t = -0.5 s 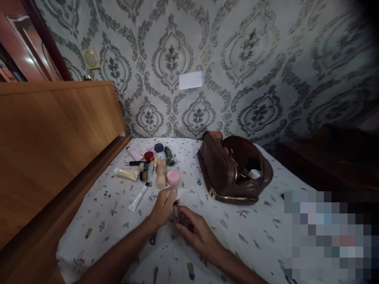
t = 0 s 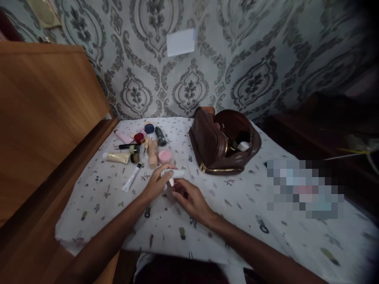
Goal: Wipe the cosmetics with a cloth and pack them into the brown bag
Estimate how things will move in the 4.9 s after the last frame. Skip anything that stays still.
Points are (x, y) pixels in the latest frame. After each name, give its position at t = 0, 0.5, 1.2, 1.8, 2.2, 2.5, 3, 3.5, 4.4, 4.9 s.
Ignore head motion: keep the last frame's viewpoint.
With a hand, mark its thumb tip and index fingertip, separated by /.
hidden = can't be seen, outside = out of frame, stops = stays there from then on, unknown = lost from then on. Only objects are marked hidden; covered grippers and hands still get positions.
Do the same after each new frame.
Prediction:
reddish lip gloss with metallic cap: (172, 185) (174, 182) (187, 170) (179, 185) (181, 177) (185, 174) (181, 187) (186, 178) (180, 178) (183, 175)
small white cloth: (174, 174) (174, 171) (182, 171) (174, 178) (179, 181) (185, 187) (173, 176) (184, 186) (183, 186) (185, 188)
left hand: (174, 171)/(177, 172) (171, 167)/(179, 166) (179, 181)/(187, 169) (173, 176)/(177, 174) (179, 181)/(184, 178) (183, 188)/(190, 187) (172, 174)/(174, 174) (181, 185)/(184, 185) (178, 182)/(182, 183) (181, 186)/(185, 188)
right hand: (172, 192)/(171, 188) (172, 189)/(174, 187) (188, 171)/(188, 172) (177, 184)/(176, 178) (186, 174)/(183, 172) (185, 173)/(184, 172) (182, 180)/(181, 185) (186, 174)/(181, 171) (183, 179)/(179, 177) (184, 177)/(182, 172)

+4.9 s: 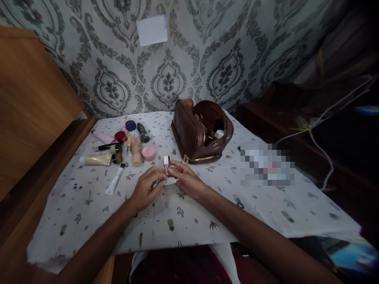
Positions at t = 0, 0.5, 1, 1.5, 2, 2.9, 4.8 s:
reddish lip gloss with metallic cap: (166, 168) (164, 176) (173, 168) (168, 170) (205, 162) (226, 126) hidden
small white cloth: (169, 181) (159, 174) (158, 184) (156, 184) (171, 184) hidden (206, 168)
left hand: (165, 179)/(168, 181) (157, 172)/(159, 173) (161, 175)/(162, 169) (162, 173)/(161, 171) (179, 172)/(171, 180) (215, 163)/(219, 145) (208, 171)/(208, 152)
right hand: (167, 170)/(165, 166) (165, 180)/(159, 163) (169, 168)/(174, 164) (168, 174)/(168, 166) (209, 166)/(208, 159) (225, 128)/(221, 128) (215, 138)/(209, 137)

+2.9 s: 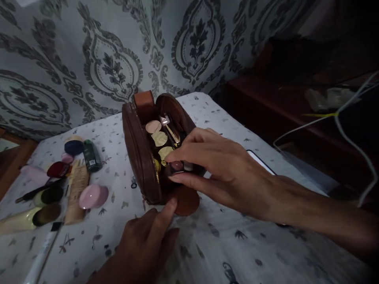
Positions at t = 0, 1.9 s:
left hand: (173, 230)/(175, 198) (171, 229)/(166, 196)

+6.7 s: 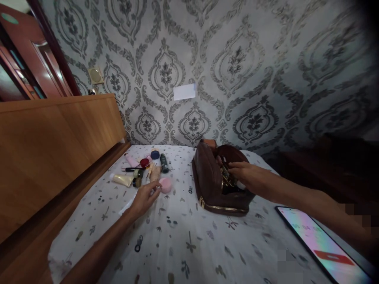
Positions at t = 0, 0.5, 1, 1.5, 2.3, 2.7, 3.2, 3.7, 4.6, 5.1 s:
small white cloth: hidden hidden hidden hidden hidden hidden hidden (148, 209) (148, 202) (139, 211)
pink tube with metallic cap: (132, 161) (132, 161) (132, 161) (132, 161) (127, 159) (157, 219) (160, 224) (162, 226) (161, 225) (158, 223)
left hand: (160, 188)/(162, 189) (152, 195)/(153, 199) (135, 163)/(135, 168) unknown
right hand: (231, 173)/(226, 174) (180, 214)/(169, 209) (156, 207)/(156, 208) (165, 203)/(161, 205) (159, 205)/(158, 207) (161, 209)/(161, 205) (161, 243)/(166, 221) (160, 247)/(166, 226) (164, 245)/(168, 234) (164, 236)/(163, 232)

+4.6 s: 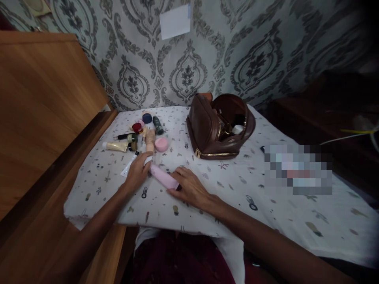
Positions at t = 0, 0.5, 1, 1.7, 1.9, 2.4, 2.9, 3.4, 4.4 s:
small white cloth: (148, 161) (141, 168) (147, 172) (157, 177) (161, 177) (171, 176) (170, 175) hidden hidden
pink tube with metallic cap: (163, 177) (159, 176) (171, 168) (170, 165) (169, 171) (168, 175) (168, 173) (164, 174) (154, 177)
left hand: (149, 161)/(154, 156) (141, 154)/(145, 158) unknown
right hand: (168, 190)/(170, 182) (168, 182)/(167, 181) (171, 179)/(175, 182) (172, 179)/(174, 174) (177, 170)/(177, 160) (178, 178)/(178, 175) (178, 178)/(179, 176) (176, 180)/(173, 174) (178, 183)/(176, 173)

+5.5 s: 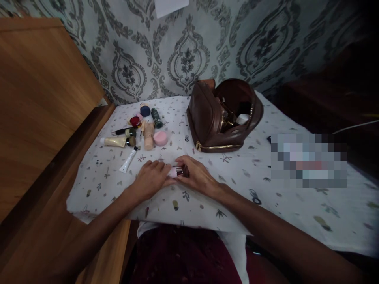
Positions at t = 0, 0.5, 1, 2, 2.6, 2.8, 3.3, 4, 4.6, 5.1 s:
small white cloth: hidden hidden hidden hidden (235, 138) (220, 139) hidden hidden hidden hidden
pink tube with metallic cap: (171, 172) (163, 173) (165, 151) (194, 147) (262, 148) (315, 126) (247, 86) (212, 106) (229, 97) (225, 97)
left hand: (177, 181)/(167, 171) (157, 168)/(151, 173) unknown
right hand: (177, 176)/(174, 163) (174, 173)/(171, 165) (181, 158)/(182, 158) (221, 138)/(215, 132) (360, 113)/(342, 134) outside (286, 54)/(282, 67) (230, 97)/(222, 98) (260, 87)/(248, 97) (207, 159)/(207, 169)

